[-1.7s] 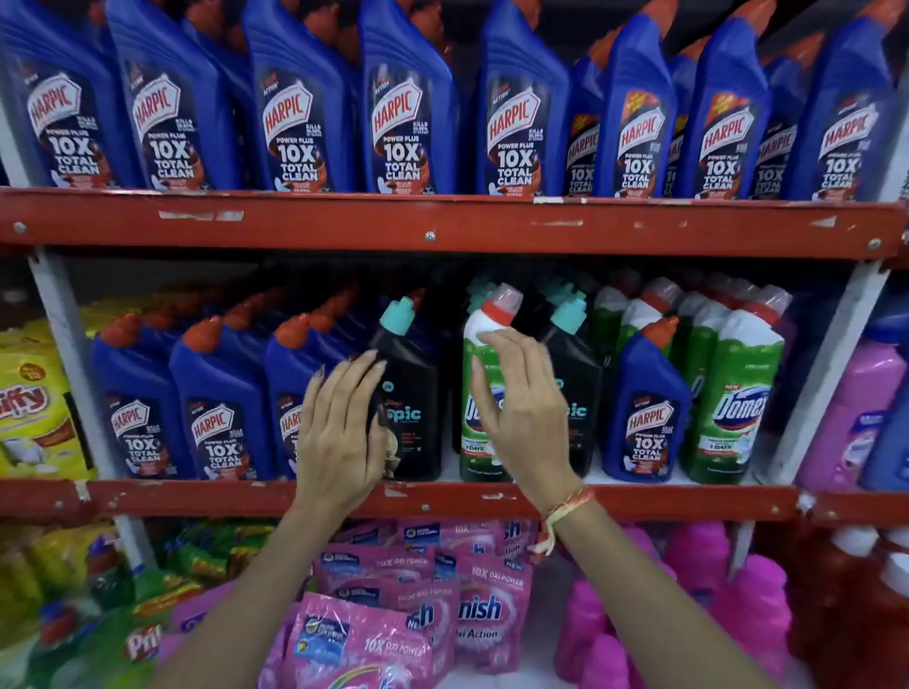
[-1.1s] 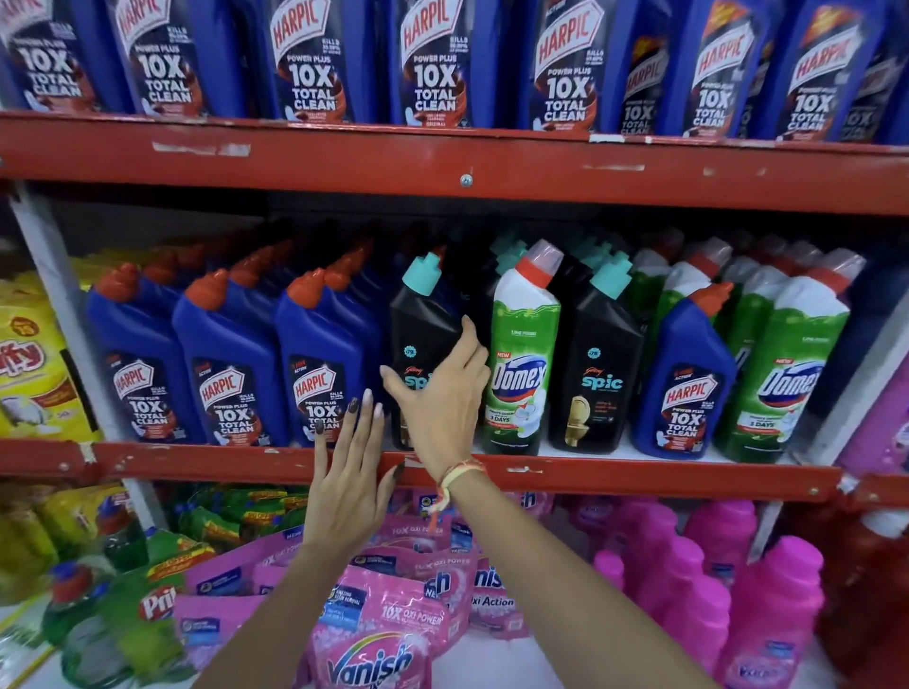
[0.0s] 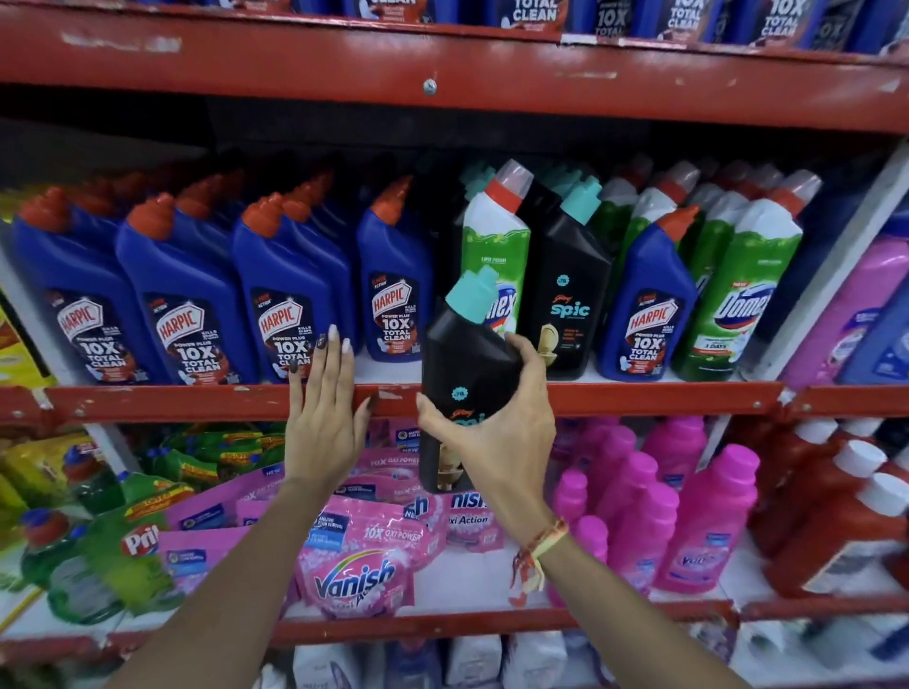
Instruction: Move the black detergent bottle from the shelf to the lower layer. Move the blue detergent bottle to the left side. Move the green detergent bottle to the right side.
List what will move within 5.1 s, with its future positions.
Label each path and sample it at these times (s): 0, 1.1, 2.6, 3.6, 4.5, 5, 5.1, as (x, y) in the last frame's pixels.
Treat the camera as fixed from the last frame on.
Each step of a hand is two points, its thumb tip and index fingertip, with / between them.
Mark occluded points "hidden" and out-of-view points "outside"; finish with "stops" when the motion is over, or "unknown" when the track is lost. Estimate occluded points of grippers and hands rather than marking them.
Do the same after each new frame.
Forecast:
black Spic bottle with teal cap: (469, 386) (476, 527) stops
small blue Harpic bottle: (648, 303) (648, 303) (654, 294) (393, 285) (388, 297) (396, 299) (396, 299)
green Domex bottle: (493, 263) (493, 263) (493, 263) (493, 263) (493, 263) (491, 281) (492, 280)
left hand: (364, 391)/(340, 343) (373, 392)/(341, 344) (384, 395)/(358, 342) (394, 397)/(351, 341) stops
right hand: (417, 399)/(500, 334) (446, 536)/(491, 496) (618, 284)/(701, 261) (350, 279)/(427, 239) (348, 278)/(426, 234) (454, 297)/(530, 263) (456, 293)/(529, 261)

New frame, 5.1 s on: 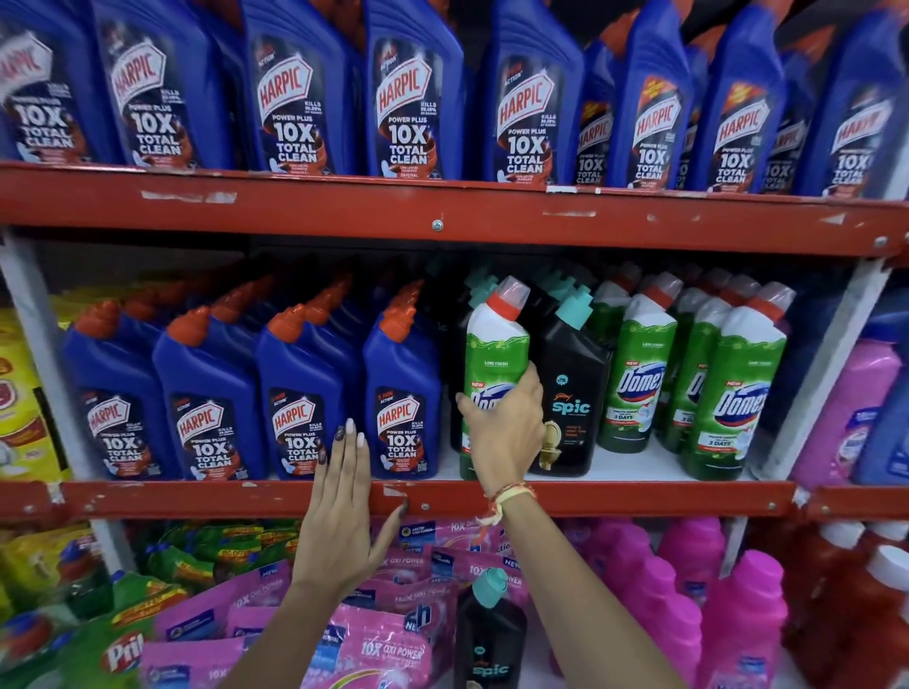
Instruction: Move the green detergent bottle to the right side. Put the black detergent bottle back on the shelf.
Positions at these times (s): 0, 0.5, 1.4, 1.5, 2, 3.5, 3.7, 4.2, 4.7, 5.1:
black Spic bottle with teal cap: (490, 641) (490, 641) (490, 641) (490, 641) (490, 641) (505, 566) (519, 467) (499, 383) (488, 388) (486, 389)
green Domex bottle: (494, 379) (599, 366) (657, 384) stops
left hand: (401, 495)/(359, 437) (401, 498)/(359, 439) (400, 495)/(358, 440) (400, 495)/(358, 440) (400, 495)/(356, 441) (391, 499)/(358, 449) (393, 503)/(359, 455) stops
right hand: (460, 391)/(529, 361) (554, 376)/(632, 346) (614, 386)/(694, 365) (614, 386)/(690, 364) (620, 408)/(693, 380) (463, 595)/(524, 541) (473, 499)/(537, 455) (458, 383)/(543, 360) (449, 384)/(537, 367) (455, 392)/(539, 356)

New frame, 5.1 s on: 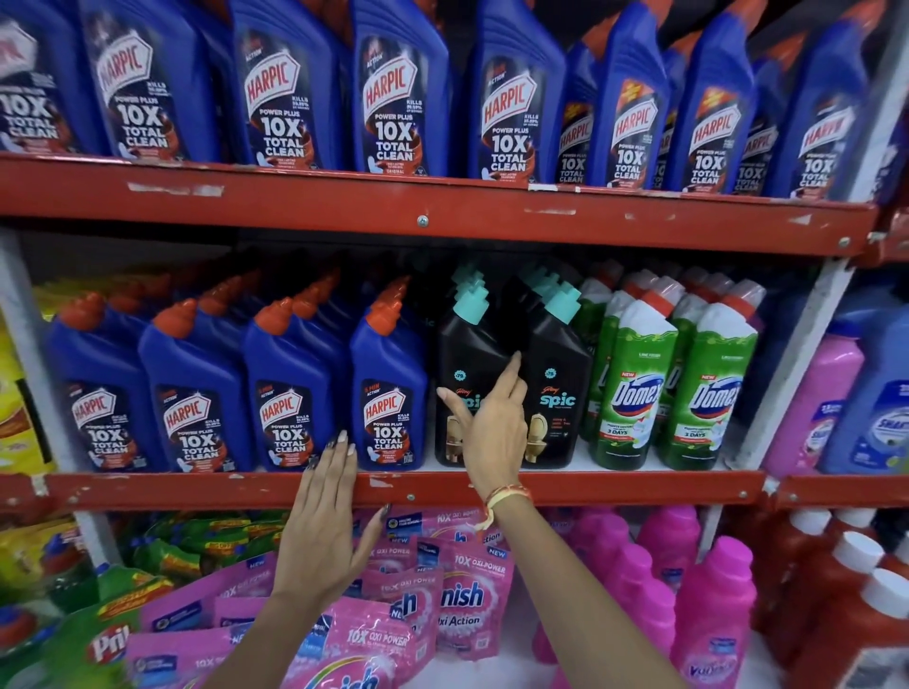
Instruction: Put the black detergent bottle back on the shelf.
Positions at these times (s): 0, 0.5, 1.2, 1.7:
right hand: (440, 385)/(522, 351) (469, 400)/(516, 367) (487, 413)/(510, 390) (522, 416)/(579, 396)

